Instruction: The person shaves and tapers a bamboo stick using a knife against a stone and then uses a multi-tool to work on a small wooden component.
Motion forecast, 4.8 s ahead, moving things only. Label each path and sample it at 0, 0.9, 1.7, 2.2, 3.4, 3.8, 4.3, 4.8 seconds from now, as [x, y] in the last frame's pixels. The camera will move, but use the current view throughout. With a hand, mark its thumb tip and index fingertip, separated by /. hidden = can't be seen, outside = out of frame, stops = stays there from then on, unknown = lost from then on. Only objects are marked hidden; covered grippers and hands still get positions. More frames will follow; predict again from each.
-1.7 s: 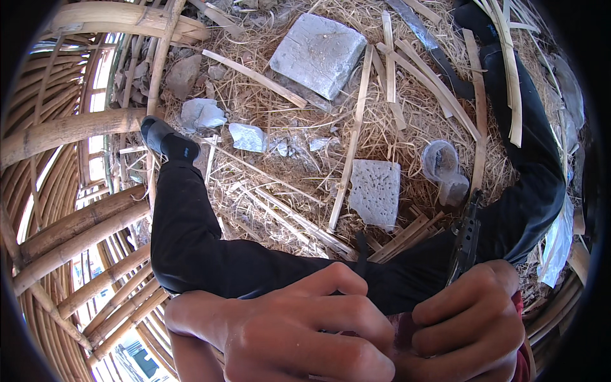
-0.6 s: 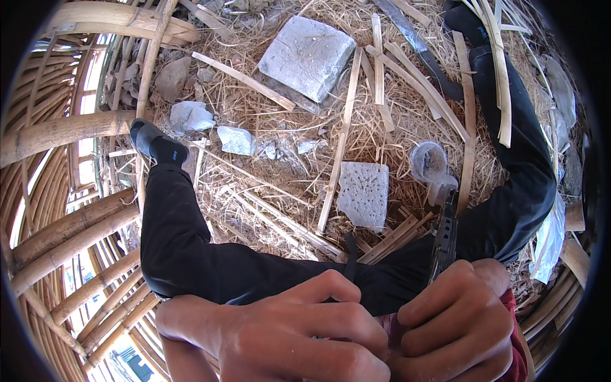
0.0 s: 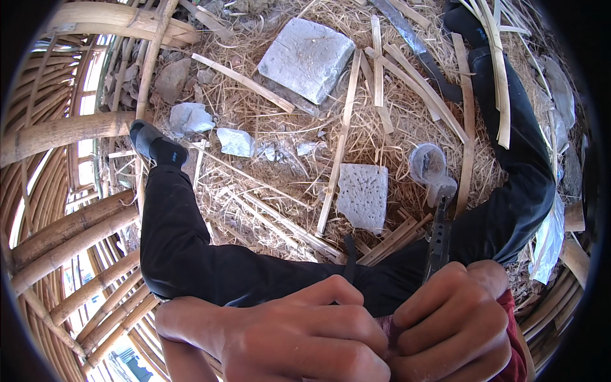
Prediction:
black metal multi-tool: [438, 241] [435, 243] [410, 258] [406, 271] [407, 267] [410, 279] hidden hidden
left hand: outside outside [334, 271]/[329, 213] [330, 287]/[349, 225] [330, 294]/[334, 268] [335, 282]/[335, 265] stops
right hand: outside outside [350, 288]/[340, 249] [335, 288]/[332, 269] [389, 286]/[377, 249] [358, 281]/[354, 266] [361, 289]/[349, 270] [358, 286]/[352, 273]

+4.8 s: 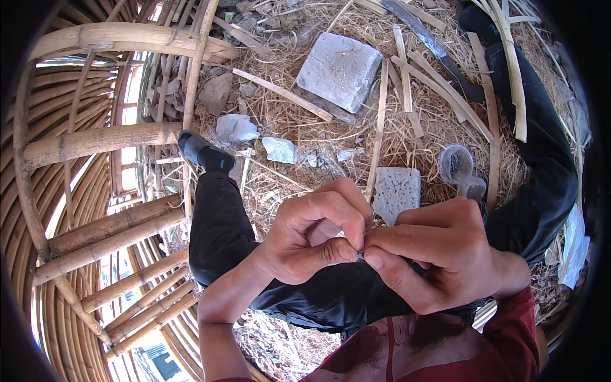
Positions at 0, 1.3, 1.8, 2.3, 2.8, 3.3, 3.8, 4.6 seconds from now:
black metal multi-tool: hidden [409, 256] [440, 227] [428, 225] [437, 221] stops
left hand: [359, 255]/[359, 242] [359, 259]/[361, 244] [369, 377]/[372, 360] [367, 370]/[370, 355] [374, 374]/[374, 358] [379, 369]/[375, 357] [379, 373]/[375, 359] [376, 372]/[381, 357]
right hand: [376, 256]/[372, 244] [377, 258]/[376, 250] [378, 356]/[387, 348] [373, 361]/[384, 342] [378, 355]/[390, 342] [381, 348]/[394, 341] [379, 363]/[393, 347] [384, 358]/[391, 350]

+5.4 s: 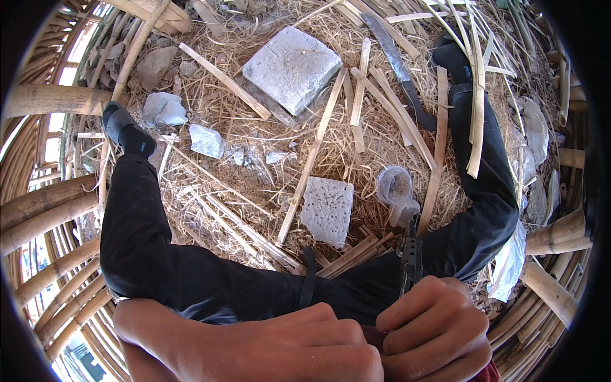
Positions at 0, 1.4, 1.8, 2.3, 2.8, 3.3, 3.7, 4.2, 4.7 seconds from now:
black metal multi-tool: [411, 257] [400, 271] [406, 279] [402, 283] [400, 290] [398, 292] [399, 289] [405, 280] [373, 262]
left hand: outside [323, 265]/[311, 230] [331, 280]/[314, 239] [326, 294]/[323, 280] [327, 294]/[326, 284] [327, 293]/[312, 283] [327, 283]/[325, 277] [334, 276]/[325, 243] outside
right hand: outside [328, 290]/[325, 236] [326, 288]/[334, 250] [329, 300]/[341, 280] [332, 303]/[338, 288] [328, 303]/[336, 287] [329, 298]/[338, 282] [327, 285]/[343, 262] [400, 293]/[405, 225]

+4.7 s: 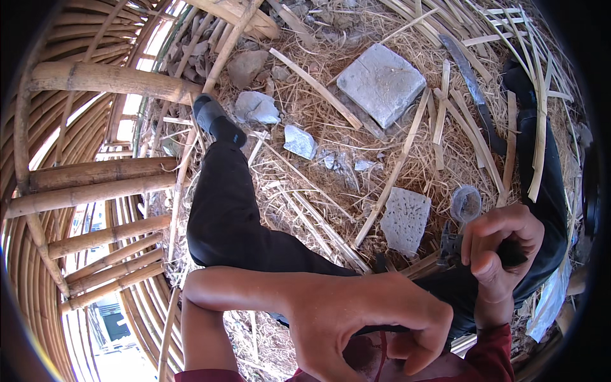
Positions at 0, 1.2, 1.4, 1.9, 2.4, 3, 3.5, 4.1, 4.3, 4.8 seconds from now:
black metal multi-tool: [453, 247] [463, 277] [464, 276] [464, 275] [463, 278] [464, 274] [469, 272] [476, 270] [472, 276] [474, 277]
left hand: outside/[402, 370] [417, 255]/[402, 335] [416, 246]/[405, 328] [414, 248]/[406, 328] [414, 253]/[406, 331] [412, 253]/[406, 331] [419, 254]/[414, 308] [423, 248]/[422, 234] [425, 250]/[420, 232] [429, 250]/[422, 234]
right hand: [470, 272]/[477, 221] [412, 279]/[406, 255] [419, 274]/[411, 250] [421, 273]/[412, 246] [420, 277]/[414, 251] [418, 275]/[416, 248] [422, 272]/[421, 248] [425, 258]/[436, 233] [427, 257]/[438, 241] [427, 254]/[444, 241]

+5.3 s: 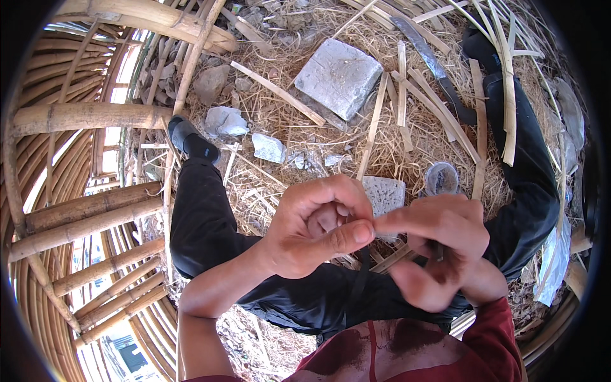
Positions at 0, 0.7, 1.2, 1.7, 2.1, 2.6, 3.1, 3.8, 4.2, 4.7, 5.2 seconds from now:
black metal multi-tool: [436, 250] [423, 246] [420, 252] [418, 258] [417, 260] [418, 249] [421, 245] [419, 250] [421, 250] [418, 256] [417, 261]
tiny gray piece: hidden [375, 247] [374, 249] [375, 257] [372, 260] [374, 246] [375, 244] [374, 250] [377, 250] [377, 256] [374, 260]
left hand: [369, 236]/[366, 222] [365, 248]/[368, 229] [364, 251]/[367, 233] [364, 257]/[367, 238] [363, 251]/[365, 231] [368, 241]/[367, 218] [362, 241]/[364, 222] [364, 247]/[366, 224] [368, 256]/[371, 235] [368, 261]/[368, 241] [368, 264]/[372, 245]
right hand: [389, 256]/[382, 218] [391, 248]/[386, 240] [390, 253]/[386, 243] [389, 255]/[383, 248] [385, 262]/[382, 248] [385, 247]/[382, 242] [390, 245]/[386, 237] [388, 248]/[386, 243] [392, 248]/[387, 242] [391, 259]/[387, 243] [389, 259]/[387, 251]

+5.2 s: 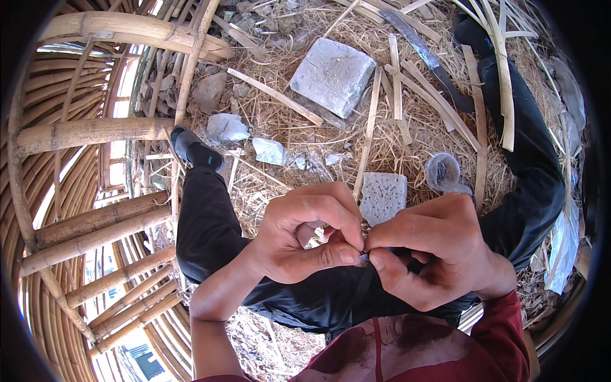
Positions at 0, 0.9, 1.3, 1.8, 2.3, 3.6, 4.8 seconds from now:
left hand: [359, 261]/[361, 242] [358, 260]/[359, 243] [356, 254]/[357, 235] [354, 252]/[352, 241] [353, 251]/[351, 240] [355, 273]/[354, 245] [358, 261]/[358, 245]
right hand: [379, 255]/[375, 247] [382, 259]/[374, 250] [382, 252]/[369, 245] [382, 251]/[366, 244] [381, 250]/[364, 244] [382, 266]/[365, 259] [383, 258]/[366, 248]

